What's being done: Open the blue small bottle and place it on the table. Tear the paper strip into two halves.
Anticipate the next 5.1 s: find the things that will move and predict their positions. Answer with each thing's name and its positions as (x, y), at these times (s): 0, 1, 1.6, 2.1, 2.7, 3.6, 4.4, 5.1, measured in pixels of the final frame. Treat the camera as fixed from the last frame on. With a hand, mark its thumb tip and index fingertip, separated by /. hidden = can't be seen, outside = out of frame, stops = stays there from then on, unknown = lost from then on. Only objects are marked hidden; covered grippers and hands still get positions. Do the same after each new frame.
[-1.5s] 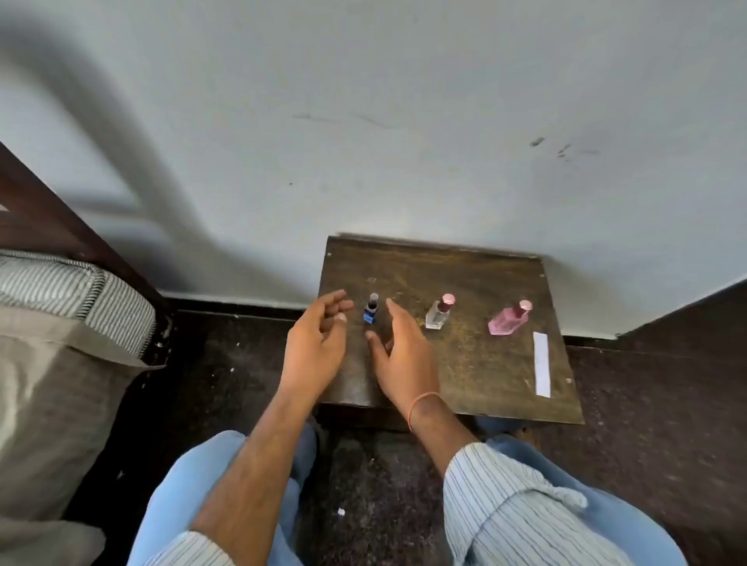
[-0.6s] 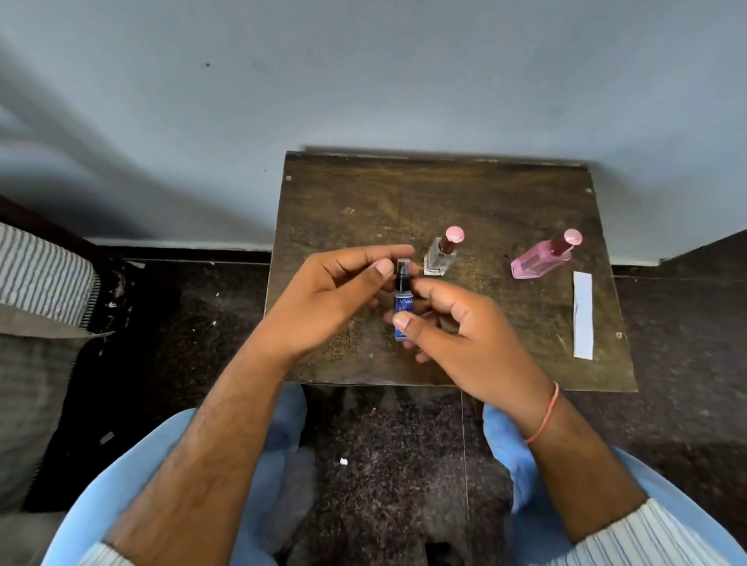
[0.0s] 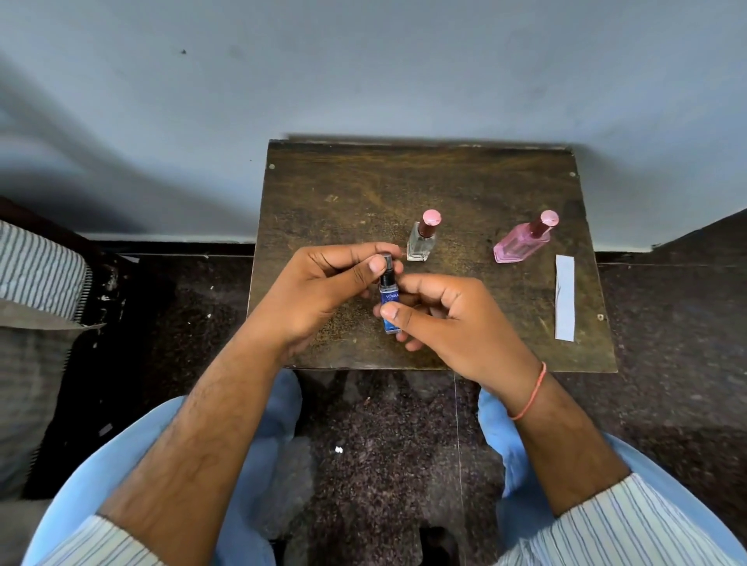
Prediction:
small blue spray bottle: (390, 300) (407, 294) (417, 290) (416, 291) (416, 291) (416, 291) hidden hidden
small clear plastic cap: (386, 261) (341, 258) (340, 270) (339, 270) hidden hidden hidden hidden
white paper strip: (565, 298) (565, 298) (565, 298) (565, 298) (565, 298) (584, 269) (436, 291) (426, 290)
left hand: (376, 264)/(396, 250) (339, 264)/(347, 246) (338, 275)/(347, 257) (343, 280)/(347, 246) (366, 244)/(361, 217) (358, 237)/(352, 209) (408, 308)/(417, 292) (406, 304)/(416, 292)
right hand: (392, 312)/(381, 289) (405, 309)/(404, 285) (414, 301)/(414, 279) (436, 310)/(440, 278) (555, 307)/(584, 289) (573, 275)/(606, 235) (449, 296)/(453, 261) (441, 291)/(434, 261)

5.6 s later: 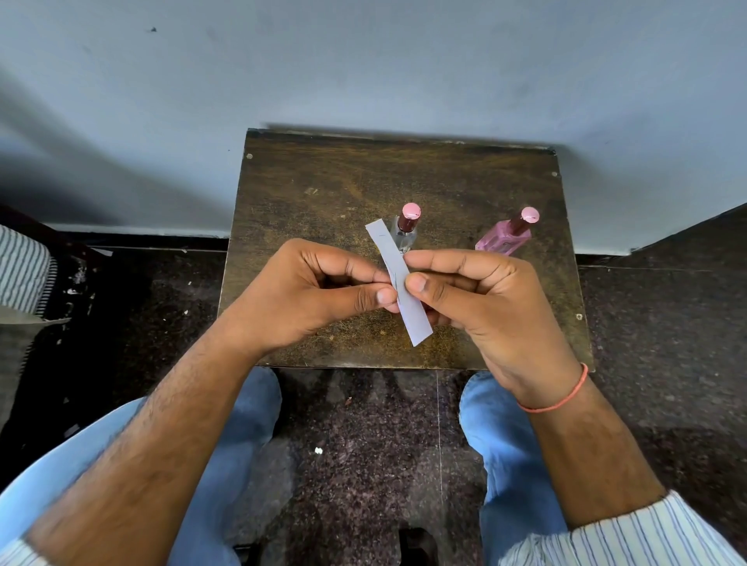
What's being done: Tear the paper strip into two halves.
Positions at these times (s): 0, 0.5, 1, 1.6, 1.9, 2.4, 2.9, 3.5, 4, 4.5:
white paper strip: (399, 281) (391, 275) (393, 274) (401, 278) (406, 284) (402, 282) (376, 273) (364, 289) (380, 286) (385, 296)
white paper strip with notched end: hidden hidden hidden hidden hidden hidden hidden hidden (343, 197) (272, 163)
left hand: (382, 298)/(392, 279) (379, 289)/(386, 275) (380, 289)/(391, 278) (380, 292)/(392, 282) (382, 293)/(393, 280) (384, 289)/(381, 289) (380, 268)/(390, 227) (377, 267)/(375, 188) (360, 236)/(366, 242) (294, 188)/(314, 201)
right hand: (418, 284)/(411, 256) (405, 298)/(404, 258) (404, 297)/(407, 256) (393, 305)/(408, 251) (405, 302)/(409, 252) (435, 277)/(430, 255) (409, 289)/(407, 270) (367, 299)/(404, 262) (378, 295)/(394, 243) (385, 302)/(387, 255)

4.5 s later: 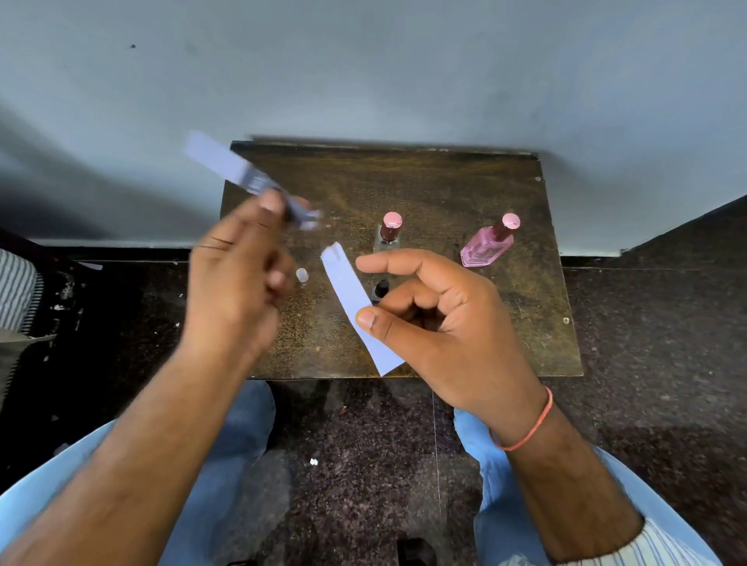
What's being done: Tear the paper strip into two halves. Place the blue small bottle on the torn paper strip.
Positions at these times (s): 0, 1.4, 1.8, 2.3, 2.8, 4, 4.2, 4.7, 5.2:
small blue spray bottle: (381, 293) (381, 293) (381, 293) (381, 293) hidden (379, 297) (379, 298) (373, 312) (365, 312)
white paper strip: (361, 308) (539, 291) stops
white paper strip with notched end: (247, 176) (315, 251) (315, 251) (334, 251) (360, 258) (319, 251) (324, 252) (332, 254) (325, 253)
left hand: (271, 200)/(292, 212) (320, 246)/(313, 202) (319, 245)/(309, 196) (335, 248)/(324, 209) (355, 265)/(335, 227) (326, 250)/(330, 273) (335, 258)/(340, 274) (350, 272)/(369, 262) (347, 267)/(368, 265)
right hand: (365, 312)/(365, 266) (533, 295)/(546, 289) (539, 294)/(553, 292) (416, 303)/(413, 337) (384, 308)/(387, 314) (379, 308)/(383, 290) (377, 310)/(382, 295) (383, 313)/(363, 307) (372, 312)/(344, 308)

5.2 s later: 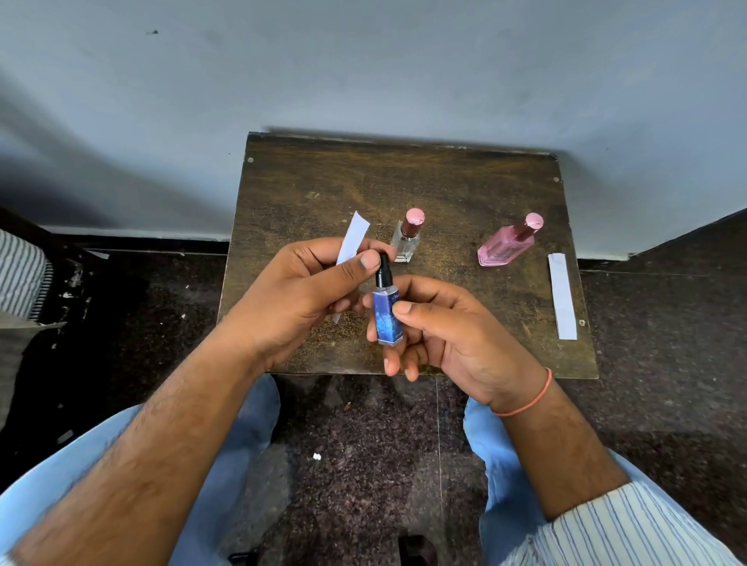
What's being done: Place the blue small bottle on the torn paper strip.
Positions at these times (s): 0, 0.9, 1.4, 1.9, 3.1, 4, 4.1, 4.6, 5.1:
small blue spray bottle: (386, 308) (432, 281) (445, 284) (465, 278) (462, 282) (460, 278) (461, 268) (467, 277) (474, 284)
white paper strip with notched end: (349, 247) (351, 266) (377, 297) (384, 304) (382, 305) (380, 304) (379, 304) (384, 298) (381, 298)
left hand: (370, 263)/(391, 261) (355, 251)/(384, 260) (382, 275)/(406, 294) (386, 283)/(408, 301) (387, 284)/(408, 300) (386, 283)/(407, 299) (386, 282)/(406, 300) stops
right hand: (394, 308)/(366, 304) (432, 252)/(390, 269) (458, 229)/(427, 287) (430, 246)/(437, 299) (429, 252)/(441, 303) (423, 254)/(435, 297) (430, 251)/(438, 271) (457, 286)/(464, 273) (459, 296)/(473, 267)

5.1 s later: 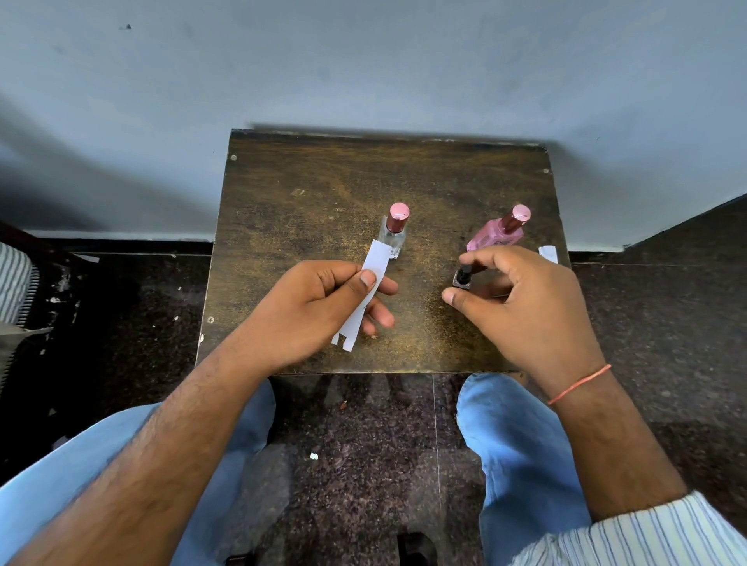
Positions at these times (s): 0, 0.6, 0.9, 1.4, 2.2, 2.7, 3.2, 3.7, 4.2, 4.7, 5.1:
small blue spray bottle: (462, 279) (465, 284) (466, 286) (466, 286) (466, 286) (466, 286) (466, 286) (469, 285) (399, 296) (389, 302) (380, 302)
small clear plastic cap: (302, 265) (302, 265) (302, 265) (302, 265) (302, 265) (311, 266) (326, 252) (358, 265) (366, 277) (362, 276) (358, 282)
white paper strip with notched end: (363, 295) (367, 305) (337, 315) (345, 301) (325, 285) (322, 297) (320, 315) stops
left hand: (368, 274)/(389, 292) (371, 307)/(368, 338) (356, 319)/(341, 341) (335, 286)/(336, 288) (309, 269)/(313, 250) (311, 271)/(316, 254) (329, 257)/(328, 252) (354, 273)/(353, 270) (362, 281)/(362, 271) (361, 281)/(362, 267) (355, 293)/(356, 278)
right hand: (447, 291)/(461, 262) (408, 279)/(405, 253) (379, 312)/(370, 293) (369, 328)/(368, 324) (339, 311)/(342, 308) (329, 324)/(335, 322) (423, 338)/(462, 353) (452, 297)/(462, 271) (390, 313)/(395, 294) (385, 312)/(383, 291) (375, 312)/(375, 292)

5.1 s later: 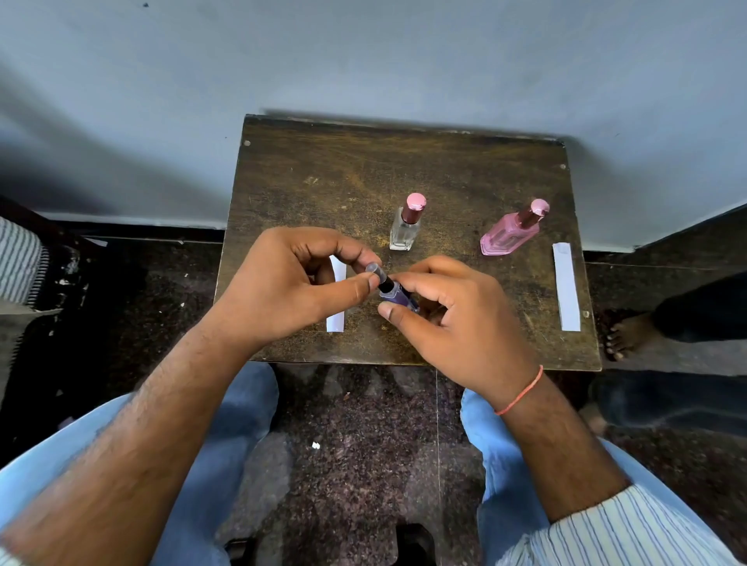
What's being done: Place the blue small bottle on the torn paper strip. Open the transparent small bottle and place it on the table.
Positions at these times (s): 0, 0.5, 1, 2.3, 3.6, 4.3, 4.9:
small blue spray bottle: (394, 293) (369, 292) (351, 239) (333, 233) stops
small clear plastic cap: (375, 272) (348, 270) (360, 225) (332, 219) stops
transparent bottle with pink cap: (407, 223) (407, 223) (407, 223) (407, 223) (407, 223) (413, 232) (433, 256)
left hand: (369, 283)/(371, 268) (345, 279)/(353, 264) (319, 282)/(325, 270) (307, 277)/(312, 272) (414, 272)/(408, 215) (427, 240)/(427, 216) (438, 266)/(452, 244)
right hand: (388, 303)/(388, 283) (364, 298)/(362, 282) (351, 253)/(357, 227) (353, 254)/(346, 212) (436, 285)/(439, 268) (431, 283)/(442, 236) (428, 275)/(431, 240)

